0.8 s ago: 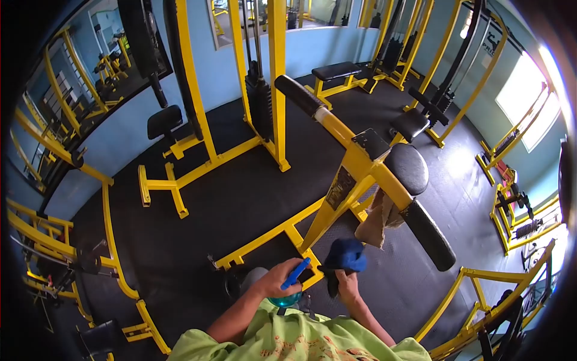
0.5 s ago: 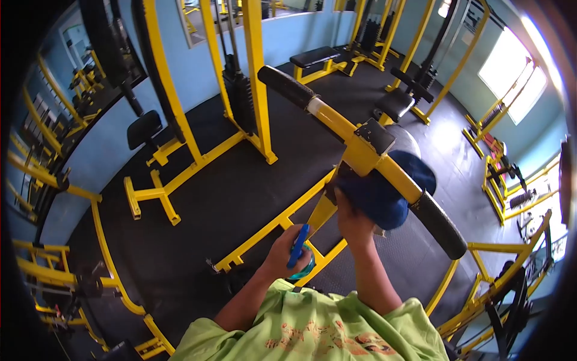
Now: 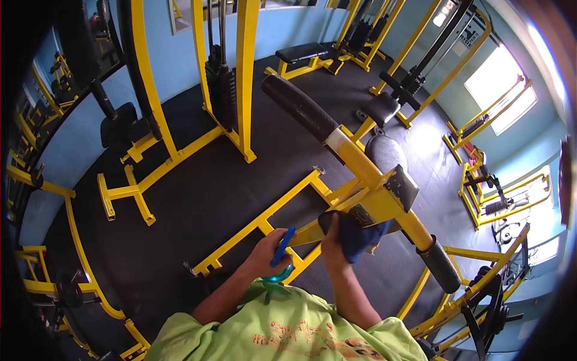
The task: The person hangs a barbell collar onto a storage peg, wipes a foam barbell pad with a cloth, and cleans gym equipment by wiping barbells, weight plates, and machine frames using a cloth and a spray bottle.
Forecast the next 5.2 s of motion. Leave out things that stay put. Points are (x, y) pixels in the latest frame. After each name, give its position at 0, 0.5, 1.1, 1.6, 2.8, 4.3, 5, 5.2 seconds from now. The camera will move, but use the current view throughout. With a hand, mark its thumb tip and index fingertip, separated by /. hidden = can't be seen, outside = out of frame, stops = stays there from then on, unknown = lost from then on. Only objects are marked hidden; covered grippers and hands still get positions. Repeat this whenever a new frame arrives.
teal spray bottle with blue trigger: (280, 260) (277, 246) (274, 246) (267, 248) (230, 246) (267, 259) (286, 267) (329, 276)
dark blue cloth: (357, 235) (344, 243) (332, 255) (330, 217) (370, 254) (444, 256) (450, 277) (464, 237)
yellow swivel bar with black grips: (389, 194) (389, 198) (391, 195) (391, 195) (391, 195) (401, 194) (375, 194) (402, 195)
left hand: (291, 258)/(295, 235) (287, 247)/(298, 227) (284, 247)/(295, 229) (278, 247)/(285, 228) (239, 242)/(242, 225) (274, 259)/(280, 239) (297, 263)/(294, 243) (334, 272)/(329, 253)
right hand: (332, 216)/(337, 217) (326, 224)/(331, 219) (318, 248)/(323, 241) (318, 228)/(329, 217) (377, 236)/(377, 229) (425, 276)/(459, 254) (475, 261)/(464, 259) (487, 238)/(469, 232)

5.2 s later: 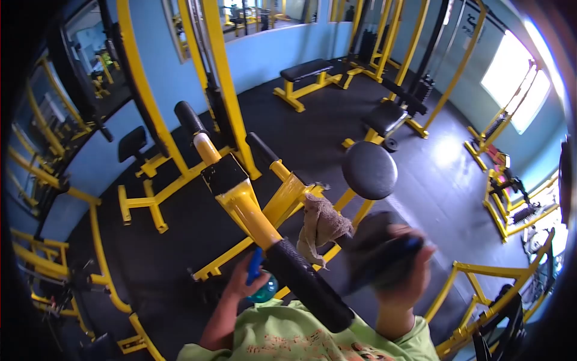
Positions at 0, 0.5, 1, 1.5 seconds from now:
teal spray bottle with blue trigger: (260, 280) (289, 326) (344, 347) (359, 294)
dark blue cloth: (380, 253) (337, 318) (348, 323) (334, 271)
left hand: (266, 277)/(262, 257) (295, 321)/(283, 300) (352, 344)/(339, 325) (361, 288)/(347, 278)
right hand: (431, 259)/(394, 246) (347, 299)/(343, 296) (352, 331)/(342, 315) (329, 214)/(321, 206)

